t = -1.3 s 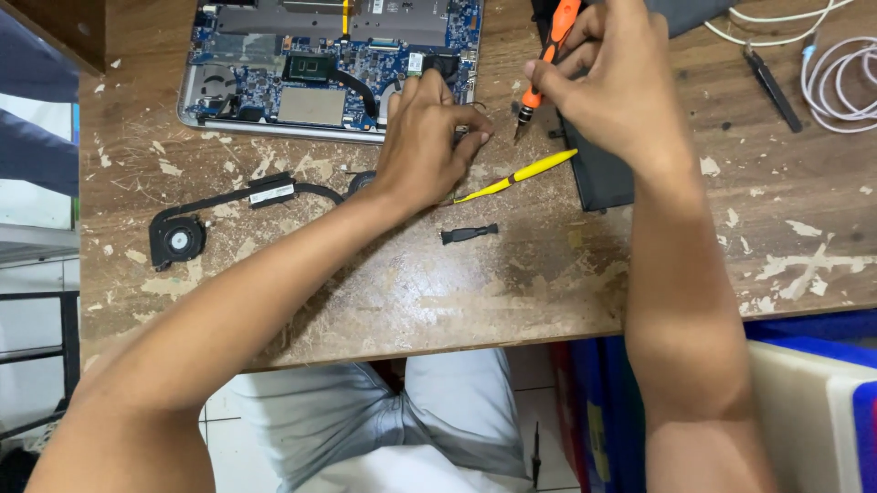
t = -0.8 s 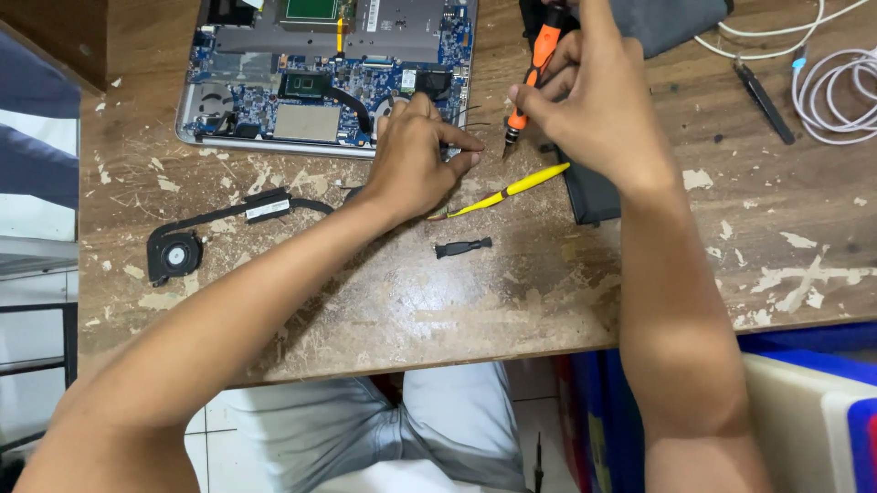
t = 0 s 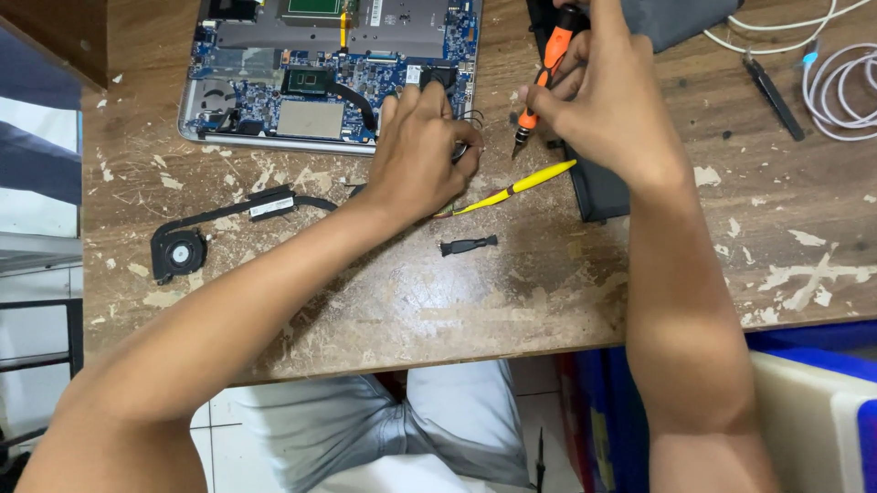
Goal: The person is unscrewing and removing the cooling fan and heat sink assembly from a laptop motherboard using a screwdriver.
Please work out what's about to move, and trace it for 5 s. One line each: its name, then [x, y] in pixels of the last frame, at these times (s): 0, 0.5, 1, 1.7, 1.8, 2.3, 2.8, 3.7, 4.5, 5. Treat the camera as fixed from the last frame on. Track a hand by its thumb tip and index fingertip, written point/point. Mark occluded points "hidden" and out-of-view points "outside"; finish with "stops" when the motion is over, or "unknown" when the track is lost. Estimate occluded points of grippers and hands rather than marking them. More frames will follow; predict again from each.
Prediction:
orange and black screwdriver: [544, 77] [544, 77] [543, 77] [448, 121] [429, 138] [420, 153] [429, 153] [416, 158] [399, 166] [404, 175]
small round cooling fan with silver plate: hidden hidden hidden [358, 207] [358, 207] [349, 205] [336, 212] [341, 212] [348, 190] [334, 181]
black heat pipe assembly with attached fan: [271, 203] [271, 203] [271, 203] [241, 205] [241, 207] [219, 207] [188, 213] [160, 253] [127, 263] [127, 263]
left hand: [476, 153]/[476, 146] [472, 152]/[473, 145] [478, 157]/[477, 147] [370, 257]/[361, 170] [372, 251]/[364, 180] [359, 245]/[354, 185] [346, 255]/[342, 194] [344, 306]/[348, 243] [356, 216]/[354, 184] [344, 203]/[336, 156]
right hand: [532, 90]/[557, 8] [526, 90]/[555, 28] [527, 89]/[555, 32] [433, 138]/[458, 49] [415, 154]/[429, 74] [416, 174]/[422, 91] [429, 171]/[435, 91] [416, 172]/[418, 98] [393, 183]/[390, 111] [401, 193]/[399, 117]

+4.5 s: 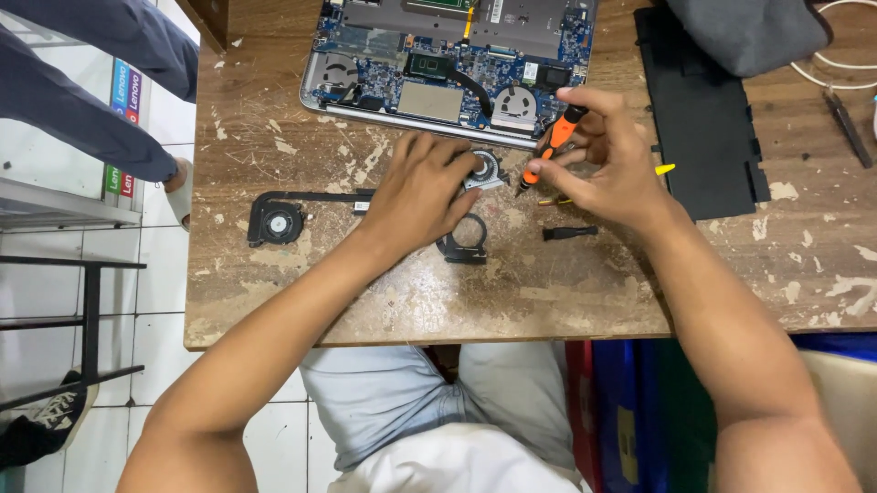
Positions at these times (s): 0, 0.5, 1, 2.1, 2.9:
orange and black screwdriver: [550, 149] [540, 160] [512, 197] [542, 142] [520, 145]
small round cooling fan with silver plate: [481, 168] [475, 158] [430, 169] [455, 198] [443, 132]
left hand: [479, 194]/[481, 164] [471, 181]/[479, 136] [414, 152]/[419, 133] [457, 206]/[457, 175] [462, 137]/[451, 108]
right hand: [533, 165]/[560, 99] [529, 176]/[551, 106] [499, 214]/[514, 140] [524, 144]/[565, 97] [512, 166]/[516, 132]

